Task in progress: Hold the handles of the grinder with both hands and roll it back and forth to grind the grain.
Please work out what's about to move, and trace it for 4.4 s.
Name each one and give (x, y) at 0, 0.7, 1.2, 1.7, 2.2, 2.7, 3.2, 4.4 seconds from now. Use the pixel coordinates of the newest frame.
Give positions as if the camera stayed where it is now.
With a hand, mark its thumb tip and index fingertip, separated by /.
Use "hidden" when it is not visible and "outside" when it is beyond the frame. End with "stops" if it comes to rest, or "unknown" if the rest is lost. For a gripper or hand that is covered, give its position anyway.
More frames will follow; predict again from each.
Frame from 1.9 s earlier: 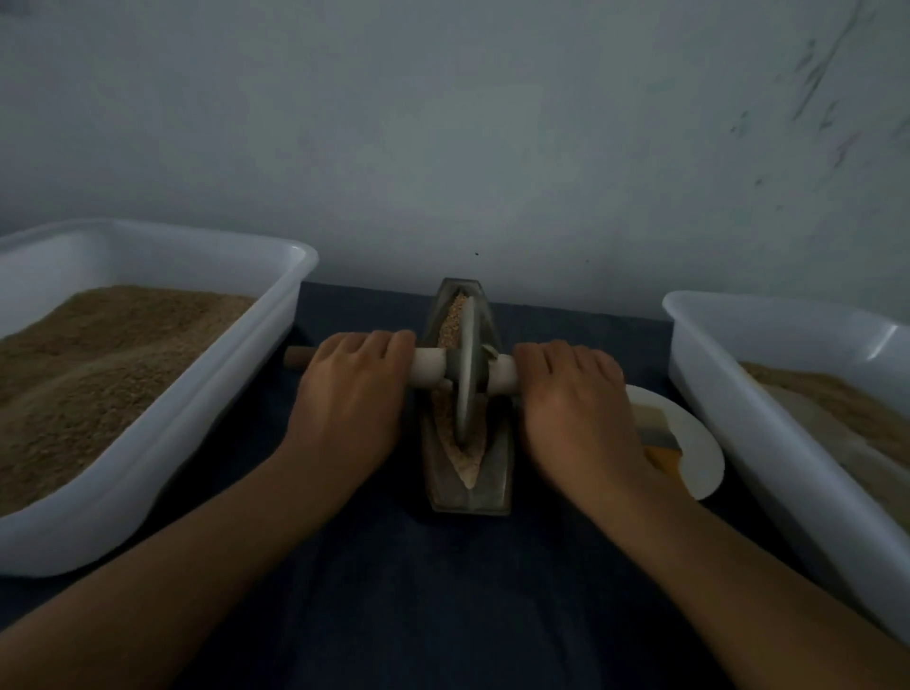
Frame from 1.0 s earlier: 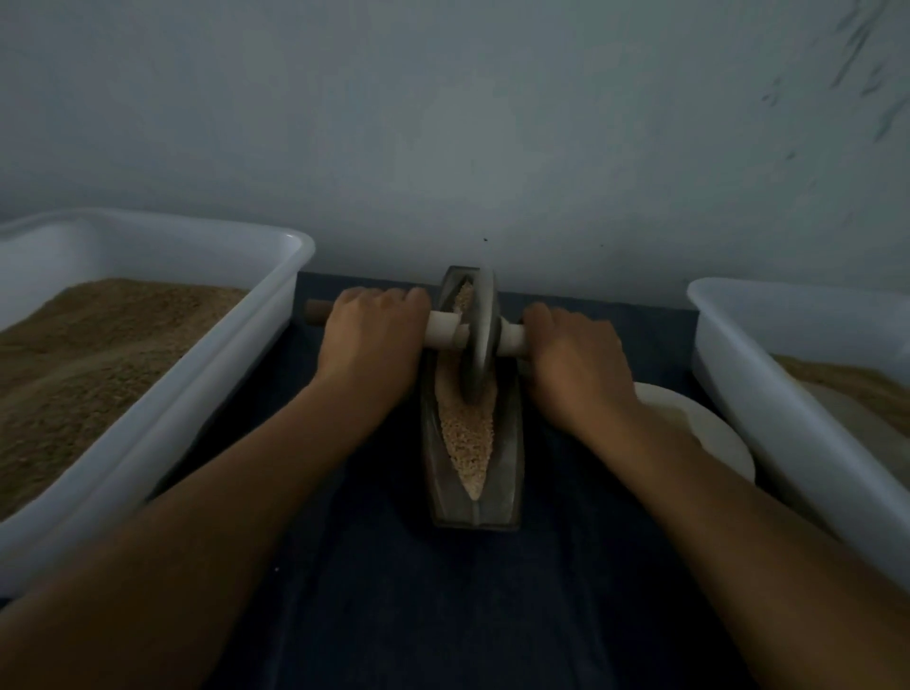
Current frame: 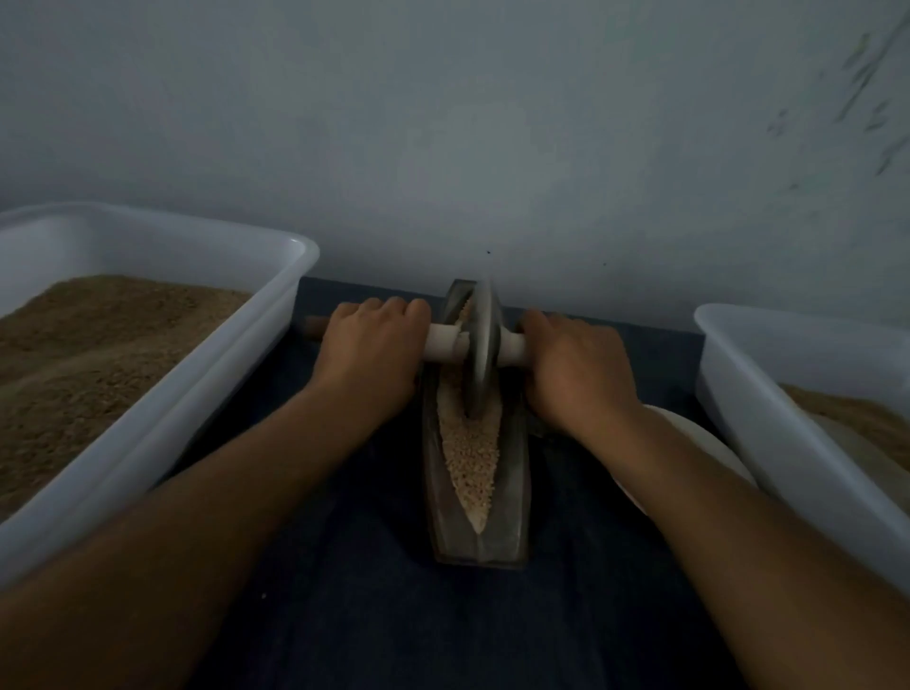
metal grinding wheel with handles: (482, 347) (482, 364) (489, 390) (487, 331) (475, 364) (482, 396) (483, 332) (485, 364)
left hand: (416, 359)/(419, 324) (409, 374)/(411, 351) (411, 410)/(417, 377) (412, 323)/(412, 308) (404, 372)/(401, 355) (396, 416)/(397, 388) (416, 333)/(419, 302) (411, 384)/(413, 342)
right hand: (531, 363)/(532, 342) (543, 380)/(544, 372) (550, 417)/(555, 406) (523, 342)/(529, 323) (552, 374)/(546, 373) (545, 423)/(549, 403) (522, 342)/(526, 315) (536, 383)/(543, 365)

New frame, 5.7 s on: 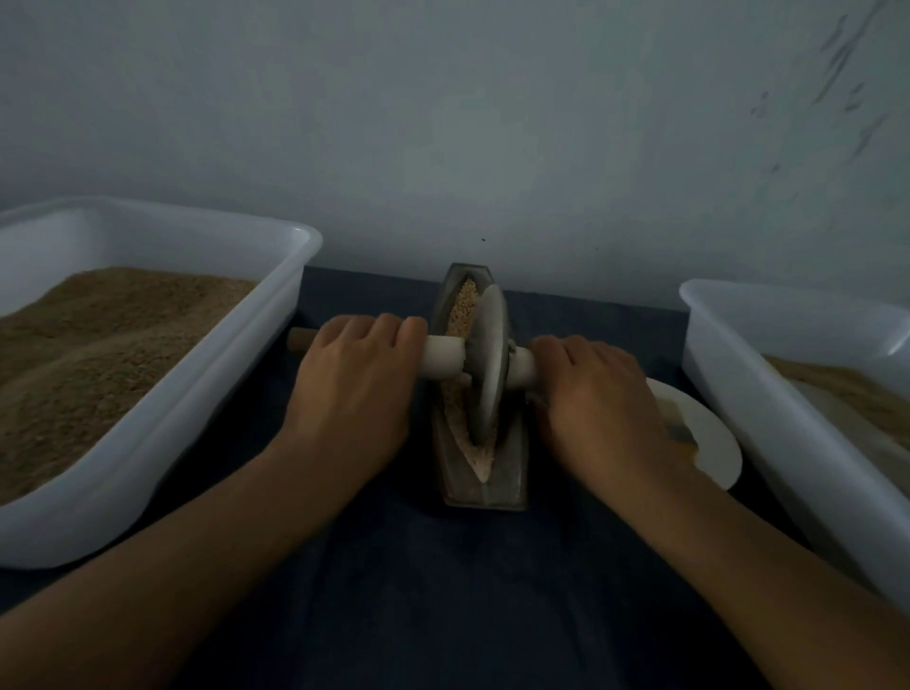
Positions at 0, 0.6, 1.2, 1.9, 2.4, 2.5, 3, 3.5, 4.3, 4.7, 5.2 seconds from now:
metal grinding wheel with handles: (488, 361) (481, 304) (491, 370) (483, 301) (476, 329) (477, 344) (486, 357) (482, 299) (488, 370) (485, 327) (480, 307)
left hand: (409, 397)/(418, 338) (414, 306)/(418, 276) (402, 394)/(407, 363) (422, 305)/(425, 269) (411, 342)/(409, 320) (407, 357)/(406, 336) (412, 376)/(418, 336) (418, 304)/(421, 272) (400, 406)/(419, 347) (422, 350)/(430, 299) (419, 316)/(419, 291)
right hand: (540, 395)/(541, 365) (519, 314)/(522, 298) (549, 427)/(552, 367) (523, 316)/(525, 291) (533, 336)/(533, 330) (536, 358)/(534, 345) (545, 383)/(543, 362) (523, 310)/(527, 290) (551, 420)/(548, 366) (527, 343)/(533, 323) (522, 315)/(521, 300)

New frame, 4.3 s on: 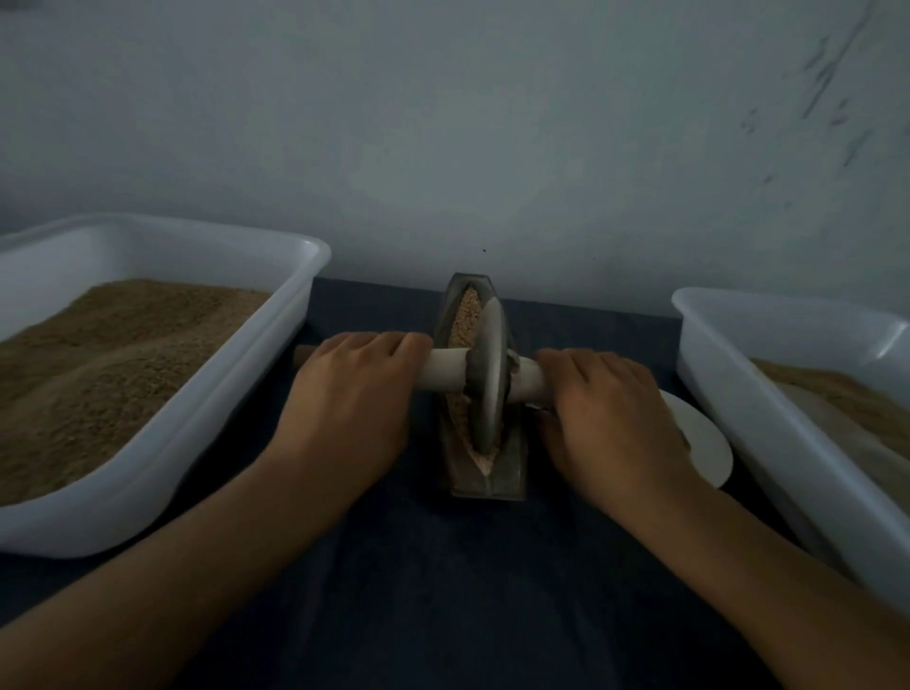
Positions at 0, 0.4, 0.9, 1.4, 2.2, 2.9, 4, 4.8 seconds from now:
metal grinding wheel with handles: (489, 374) (486, 334) (481, 315) (487, 370) (485, 315) (486, 356) (487, 302) (487, 367)
left hand: (406, 408)/(424, 353) (426, 356)/(434, 308) (423, 324)/(423, 300) (421, 396)/(434, 350) (424, 321)/(436, 284) (428, 370)/(437, 342) (429, 298)/(442, 276) (424, 383)/(439, 346)
right hand: (549, 422)/(546, 370) (527, 349)/(532, 330) (522, 322)/(521, 309) (544, 409)/(537, 354) (521, 328)/(518, 304) (536, 381)/(524, 356) (525, 319)/(519, 294) (535, 399)/(537, 367)

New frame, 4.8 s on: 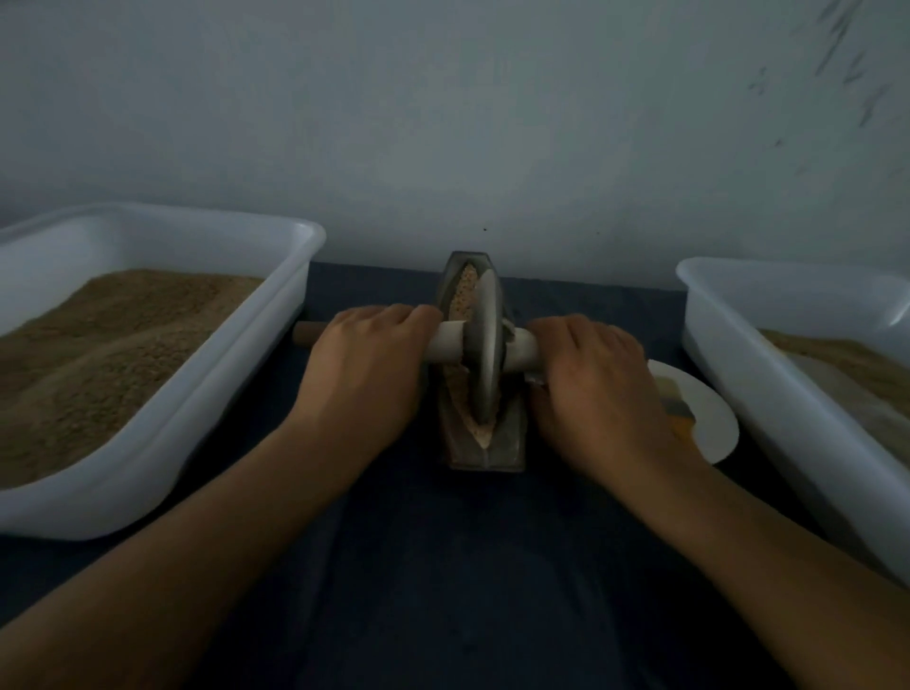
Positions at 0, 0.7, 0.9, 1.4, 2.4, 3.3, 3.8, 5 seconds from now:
metal grinding wheel with handles: (485, 344) (480, 293) (482, 290) (481, 340) (488, 293) (485, 342) (483, 296) (487, 328)
left hand: (421, 362)/(435, 324) (421, 299)/(429, 274) (425, 297)/(433, 268) (416, 365)/(425, 324) (422, 292)/(424, 271) (410, 376)/(422, 324) (423, 305)/(426, 276) (421, 339)/(424, 313)
right hand: (535, 375)/(537, 343) (522, 294)/(523, 277) (522, 294)/(522, 276) (531, 359)/(528, 339) (522, 307)/(530, 294) (541, 374)/(537, 334) (525, 311)/(530, 297) (549, 360)/(542, 335)

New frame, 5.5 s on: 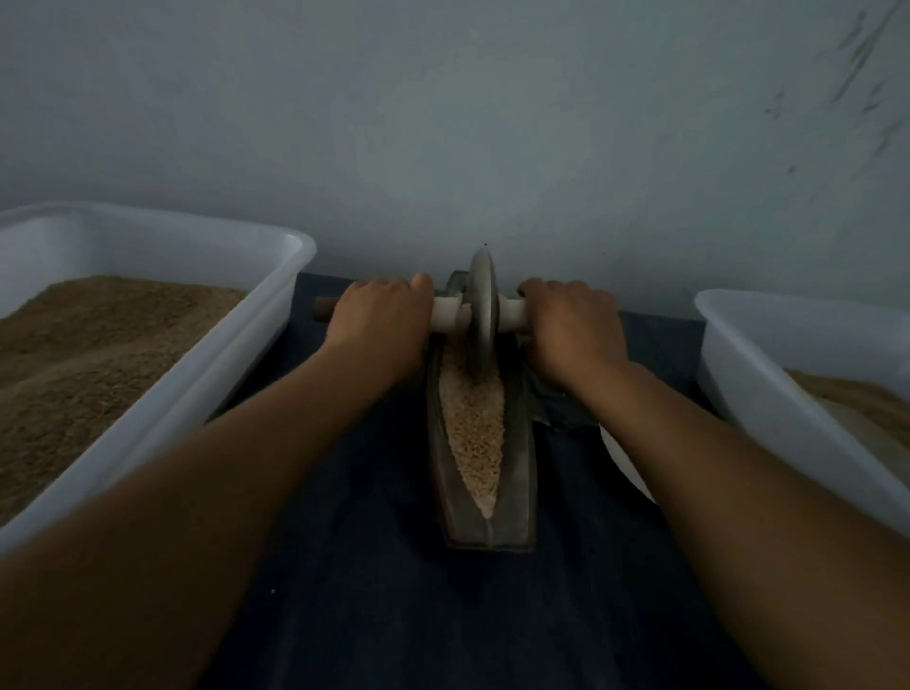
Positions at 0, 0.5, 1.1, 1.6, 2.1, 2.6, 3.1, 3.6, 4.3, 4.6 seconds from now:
metal grinding wheel with handles: (482, 314) (496, 365) (481, 363) (479, 315) (489, 364) (493, 376) (478, 317) (489, 360) (484, 351) (484, 317)
left hand: (418, 328)/(416, 300) (423, 387)/(424, 350) (412, 420)/(419, 333) (406, 338)/(415, 298) (417, 386)/(420, 350) (420, 417)/(432, 344) (417, 337)/(424, 295) (424, 385)/(431, 339) (416, 382)/(423, 327) (418, 322)/(425, 298)
right hand: (530, 329)/(530, 300) (549, 411)/(544, 366) (546, 388)/(532, 340) (529, 322)/(528, 302) (549, 398)/(547, 366) (552, 418)/(554, 378) (525, 326)/(525, 300) (546, 403)/(544, 362) (529, 373)/(522, 329) (522, 337)/(524, 297)

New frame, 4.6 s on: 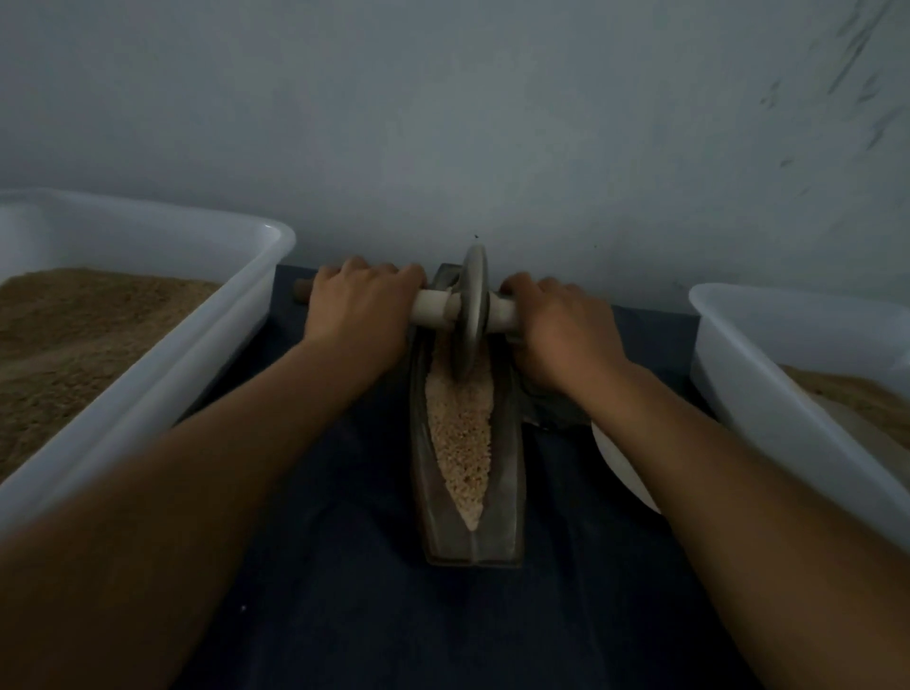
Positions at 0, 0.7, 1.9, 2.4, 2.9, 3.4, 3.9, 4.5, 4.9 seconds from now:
metal grinding wheel with handles: (472, 312) (482, 370) (474, 312) (471, 378) (469, 349) (473, 319) (476, 381) (476, 323) (472, 326)
left hand: (403, 318)/(410, 292) (393, 379)/(398, 349) (402, 311)/(402, 288) (386, 402)/(389, 376) (406, 368)/(411, 327) (406, 327)/(408, 297) (396, 421)/(401, 365) (399, 335)/(409, 287) (395, 338)/(401, 302)
right hand: (511, 332)/(513, 291) (527, 414)/(533, 366) (522, 325)/(517, 296) (539, 408)/(535, 372) (529, 369)/(527, 346) (521, 337)/(526, 320) (543, 419)/(535, 374) (522, 345)/(530, 324) (527, 344)/(534, 336)

